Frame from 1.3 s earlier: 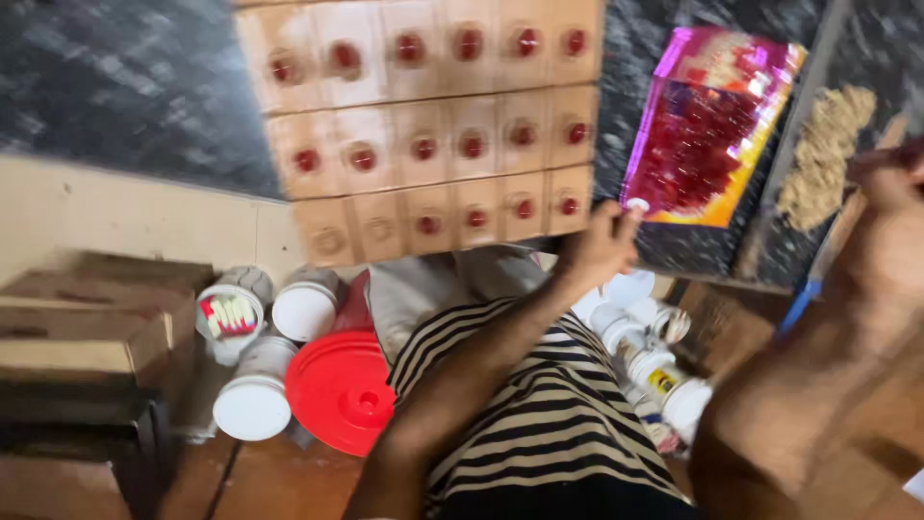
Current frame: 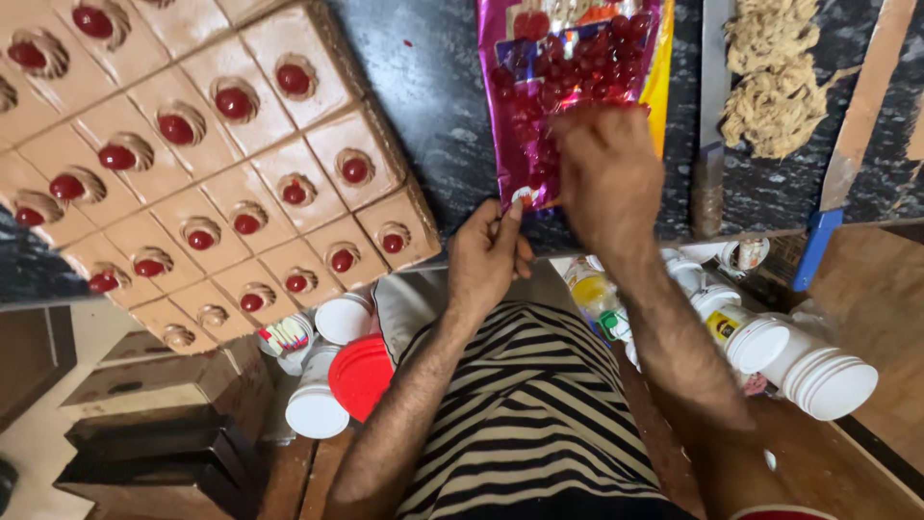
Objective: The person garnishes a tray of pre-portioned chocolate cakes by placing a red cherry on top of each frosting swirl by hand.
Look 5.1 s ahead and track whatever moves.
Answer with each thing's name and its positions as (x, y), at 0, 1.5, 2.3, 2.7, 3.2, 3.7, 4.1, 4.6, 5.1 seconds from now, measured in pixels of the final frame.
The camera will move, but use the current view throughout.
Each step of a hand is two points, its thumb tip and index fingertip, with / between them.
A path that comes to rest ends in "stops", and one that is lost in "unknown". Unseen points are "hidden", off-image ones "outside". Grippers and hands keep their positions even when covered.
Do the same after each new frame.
pink and yellow cherry packet: (575, 79) (574, 100) (580, 97) (576, 90) (576, 80) (582, 92) (581, 85) (578, 91) (582, 99)
red candied cherry: hidden hidden hidden hidden hidden hidden (551, 78) (617, 7) hidden
right hand: (567, 143)/(555, 127) (606, 162)/(603, 147) (550, 148)/(545, 130) (538, 140)/(540, 126) (519, 124)/(504, 103) (551, 43)/(557, 16) (555, 85)/(549, 66) (633, 39)/(629, 12) (590, 123)/(569, 102)

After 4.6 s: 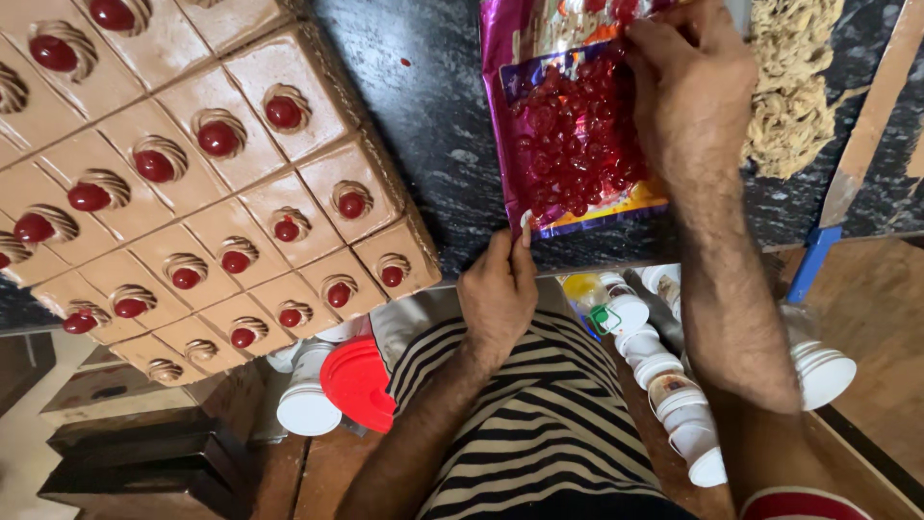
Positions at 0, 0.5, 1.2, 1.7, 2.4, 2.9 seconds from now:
pink and yellow cherry packet: (580, 104) (585, 112) (583, 131) (585, 127) (580, 123) (584, 116)
right hand: (641, 55)/(638, 29) (597, 143)/(576, 123) (677, 182)/(664, 162) (581, 216)/(591, 201) (634, 184)/(638, 169) (635, 166)/(640, 142)

